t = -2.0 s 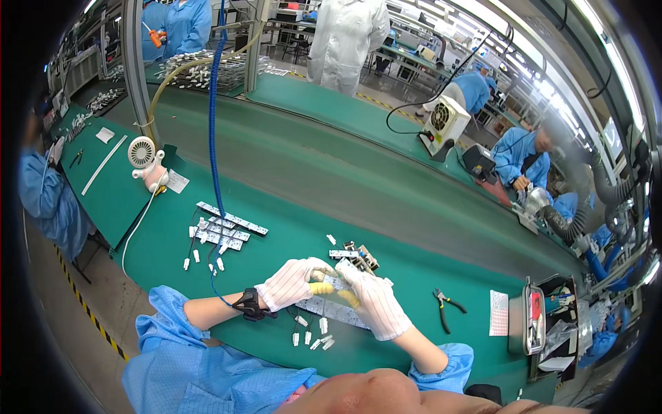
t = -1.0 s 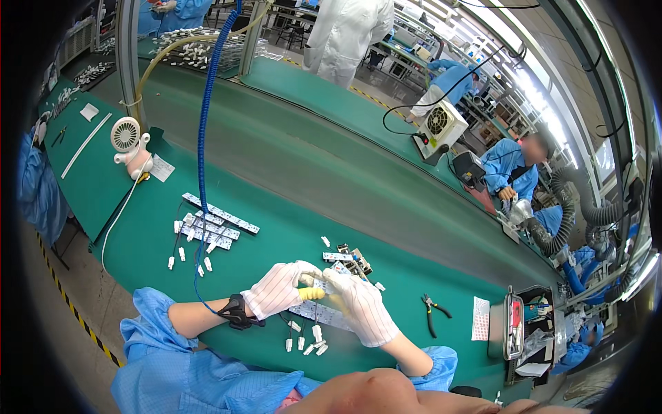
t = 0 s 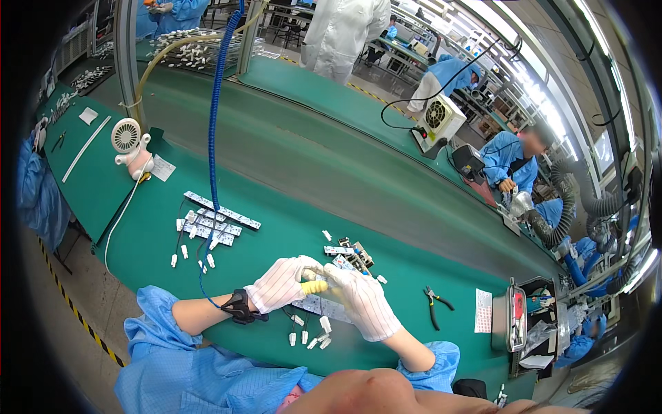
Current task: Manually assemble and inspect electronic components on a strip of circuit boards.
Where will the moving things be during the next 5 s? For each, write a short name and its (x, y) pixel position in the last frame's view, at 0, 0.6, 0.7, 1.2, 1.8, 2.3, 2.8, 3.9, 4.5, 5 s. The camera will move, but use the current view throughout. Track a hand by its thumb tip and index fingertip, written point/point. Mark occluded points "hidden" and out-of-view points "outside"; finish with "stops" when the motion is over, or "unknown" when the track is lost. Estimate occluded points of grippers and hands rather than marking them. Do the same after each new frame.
small white circuit board with wire connector: (323, 277) (329, 279) (329, 278) (331, 283) (333, 279) (333, 282) (332, 281) (333, 283) stops
right hand: (339, 295)/(329, 269) (337, 292)/(332, 272) (337, 290)/(332, 272) (336, 293)/(334, 270) (340, 289)/(345, 267) (342, 294)/(345, 273) (341, 294)/(343, 274) (344, 295)/(345, 274) (346, 298)/(351, 274) (348, 301)/(351, 279)

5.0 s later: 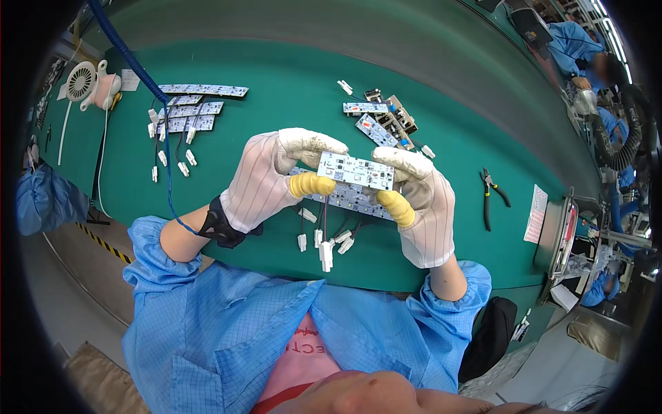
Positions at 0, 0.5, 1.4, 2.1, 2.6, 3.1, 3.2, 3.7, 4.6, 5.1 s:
small white circuit board with wire connector: (356, 171) (357, 172) (360, 174) (360, 178) (332, 178) (437, 333) (445, 342) (341, 387) (444, 408) (463, 400)
clear plastic tray cover: hidden hidden hidden hidden (483, 375) (483, 375) (483, 375) (483, 375) (490, 392) (492, 397)
left hand: (334, 194)/(333, 152) (335, 199)/(332, 152) (336, 198)/(340, 153) (333, 201)/(335, 157) (291, 168)/(298, 156) (420, 334)/(418, 325) (461, 354)/(470, 343) (483, 369)/(491, 368) (493, 364)/(498, 366) (497, 367)/(499, 370)
right hand: (372, 196)/(380, 156) (370, 200)/(384, 154) (373, 200)/(391, 154) (374, 200)/(388, 161) (352, 213)/(370, 197) (442, 343)/(446, 329) (452, 351)/(450, 336) (358, 387)/(355, 387) (442, 411)/(446, 409) (462, 398)/(466, 398)

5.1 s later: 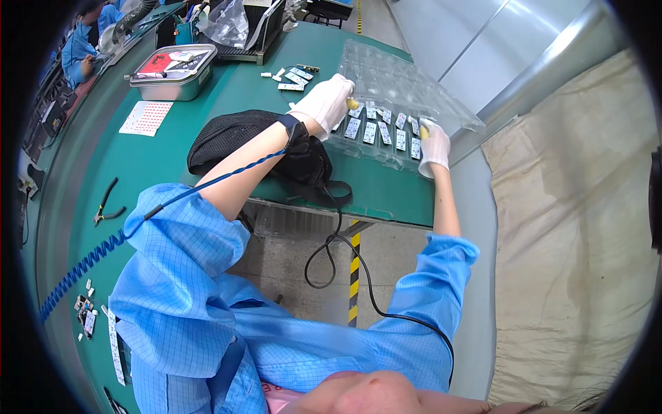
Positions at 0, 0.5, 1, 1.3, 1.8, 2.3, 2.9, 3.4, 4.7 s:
clear plastic tray cover: (405, 87) (381, 107) (381, 107) hidden hidden hidden hidden hidden hidden
long circuit board strip with three wire connectors: (115, 345) (115, 345) (115, 345) (115, 345) (115, 345) (115, 345) (113, 343) (79, 349) (84, 344)
left hand: (336, 100)/(345, 93) (331, 147)/(329, 133) (198, 393)/(211, 376) outside unknown
right hand: (418, 129)/(419, 122) (390, 279)/(381, 279) (263, 278)/(265, 309) (170, 359)/(183, 365) (167, 400)/(174, 408) (99, 303)/(91, 306) (93, 294)/(75, 292) (45, 287)/(67, 311) (66, 301)/(67, 293)

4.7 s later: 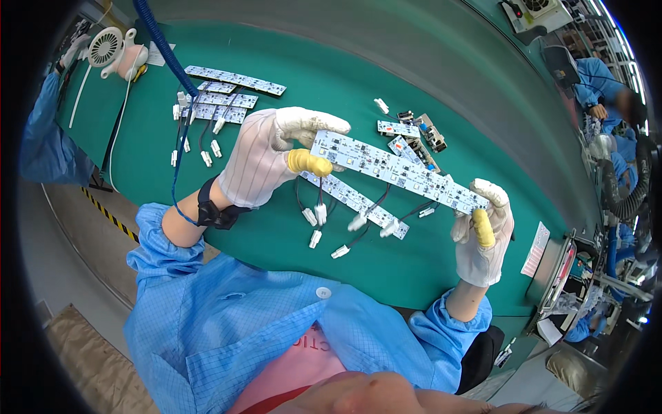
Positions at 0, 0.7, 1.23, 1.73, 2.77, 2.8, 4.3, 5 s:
left hand: (333, 173)/(334, 130) (333, 167)/(330, 131) (326, 183)/(331, 133) (328, 176)/(323, 136) (329, 193)/(333, 141) (329, 193)/(333, 140) (308, 141)/(320, 114) (312, 157)/(323, 112)
right hand: (482, 209)/(476, 181) (487, 210)/(476, 180) (485, 212)/(485, 183) (488, 209)/(474, 182) (491, 218)/(487, 185) (493, 217)/(488, 185) (483, 226)/(476, 197) (471, 217)/(466, 192)

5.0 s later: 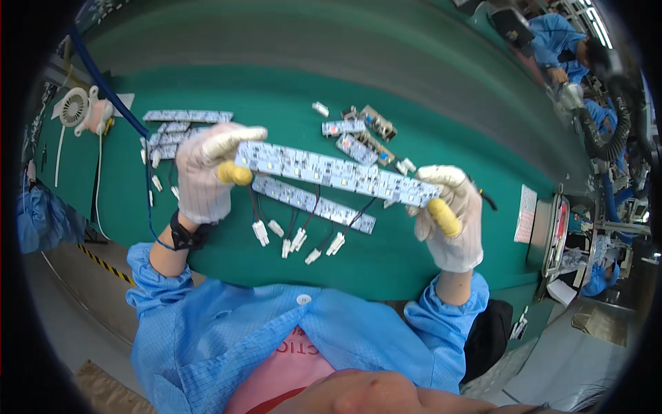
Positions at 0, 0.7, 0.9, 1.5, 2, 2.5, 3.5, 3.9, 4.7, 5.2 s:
long circuit board strip with three wire connectors: (339, 174) (336, 160) (336, 157) (341, 156) (342, 156) (346, 157) (341, 163) stops
left hand: (251, 174)/(260, 129) (262, 164)/(265, 131) (261, 163)/(265, 131) (260, 158)/(265, 124) (260, 155)/(269, 127) (269, 155)/(272, 119) (265, 161)/(271, 122) (267, 157)/(273, 116) (267, 155)/(273, 128) (263, 164)/(273, 133)
right hand: (430, 198)/(423, 174) (420, 180)/(412, 160) (420, 178)/(411, 159) (418, 175)/(411, 156) (419, 174)/(412, 155) (423, 180)/(417, 158) (424, 181)/(418, 160) (421, 181)/(416, 161) (421, 179)/(413, 162) (430, 178)/(419, 159)

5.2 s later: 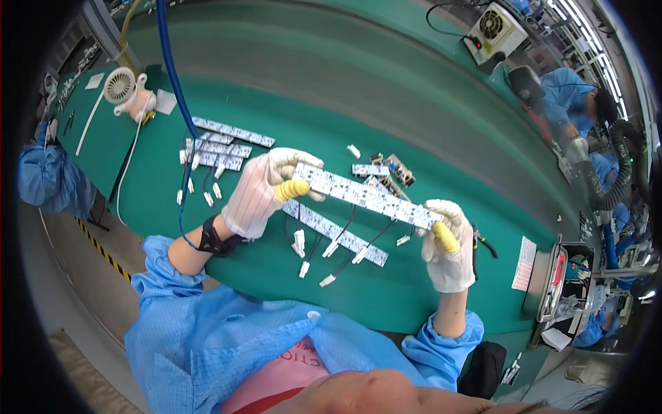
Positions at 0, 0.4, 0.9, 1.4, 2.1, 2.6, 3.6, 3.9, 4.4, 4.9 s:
long circuit board strip with three wire connectors: (368, 197) (366, 200) (369, 206) (366, 203) (363, 199) (360, 206) (351, 202) (352, 203) (351, 200) (356, 215)
black and yellow cutting pliers: (480, 241) (480, 241) (480, 241) (480, 241) (477, 243) (446, 242) (416, 230) (425, 222) (417, 225) (412, 235)
left hand: (308, 185)/(315, 165) (304, 181)/(301, 176) (311, 197)/(311, 174) (309, 200)/(316, 164) (309, 177)/(312, 164) (304, 179)/(311, 168) (301, 180)/(305, 170) (298, 185)/(307, 170) (303, 181)/(302, 164) (312, 194)/(315, 177)
right hand: (438, 218)/(430, 203) (445, 219)/(427, 206) (448, 227)/(434, 208) (433, 224)/(428, 209) (472, 253)/(488, 233) (436, 243)/(451, 227) (413, 239)/(427, 217) (415, 236)/(431, 213) (414, 239)/(430, 212) (410, 246)/(422, 222)

